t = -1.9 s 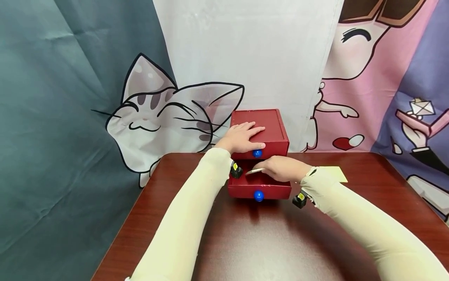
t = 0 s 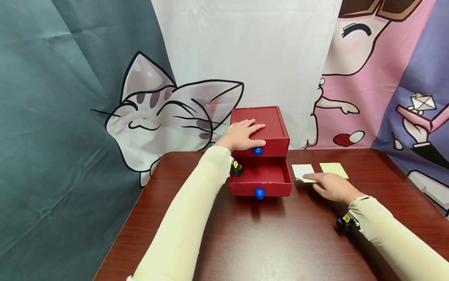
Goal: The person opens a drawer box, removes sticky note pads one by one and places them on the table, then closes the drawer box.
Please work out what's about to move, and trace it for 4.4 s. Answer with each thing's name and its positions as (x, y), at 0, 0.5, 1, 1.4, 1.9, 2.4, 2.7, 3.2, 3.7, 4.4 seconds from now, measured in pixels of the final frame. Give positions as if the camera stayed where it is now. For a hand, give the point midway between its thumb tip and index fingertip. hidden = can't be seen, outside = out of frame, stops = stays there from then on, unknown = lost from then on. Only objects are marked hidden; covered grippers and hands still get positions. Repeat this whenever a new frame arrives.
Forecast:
pale green sticky note pad: (307, 180) (307, 189) (310, 195) (311, 197) stops
right hand: (310, 181) (310, 190) (308, 200) (310, 200) (310, 201) (310, 203) (317, 191) (306, 186) (280, 181) (279, 176)

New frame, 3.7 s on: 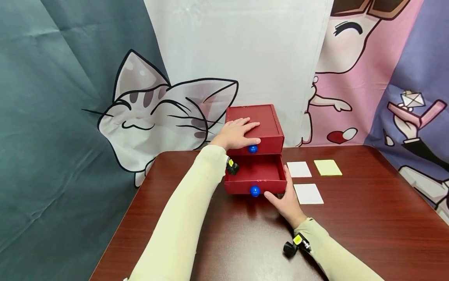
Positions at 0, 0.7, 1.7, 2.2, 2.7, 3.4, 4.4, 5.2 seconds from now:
red drawer with blue knob: (255, 183) (254, 181) (254, 168) (254, 164) stops
right hand: (275, 179) (274, 174) (271, 164) (271, 161) (271, 159) (271, 160) (251, 177) (251, 179)

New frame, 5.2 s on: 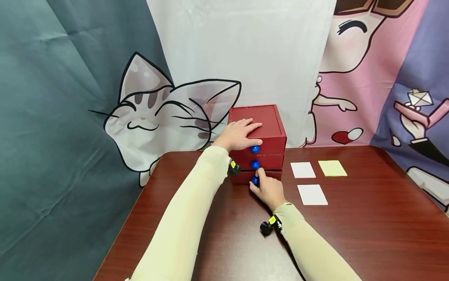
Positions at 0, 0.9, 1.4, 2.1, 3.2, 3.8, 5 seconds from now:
bluish white sticky note pad: hidden (265, 178) (265, 178) (265, 178) (261, 182) (261, 178) (305, 174)
red drawer with blue knob: (255, 178) (258, 191) (257, 194) stops
right hand: (254, 179) (255, 197) (255, 201) (259, 186) (263, 185) (263, 183) (308, 176)

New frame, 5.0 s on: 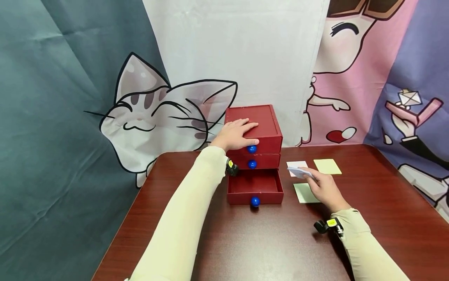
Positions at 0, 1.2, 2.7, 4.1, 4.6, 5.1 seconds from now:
bluish white sticky note pad: (301, 173) (336, 188) (340, 189) stops
red drawer with blue knob: (255, 194) (255, 194) (255, 194) (253, 185) (253, 180) (253, 177)
right hand: (303, 174) (332, 194) (321, 183) (269, 171) (267, 165) (268, 164)

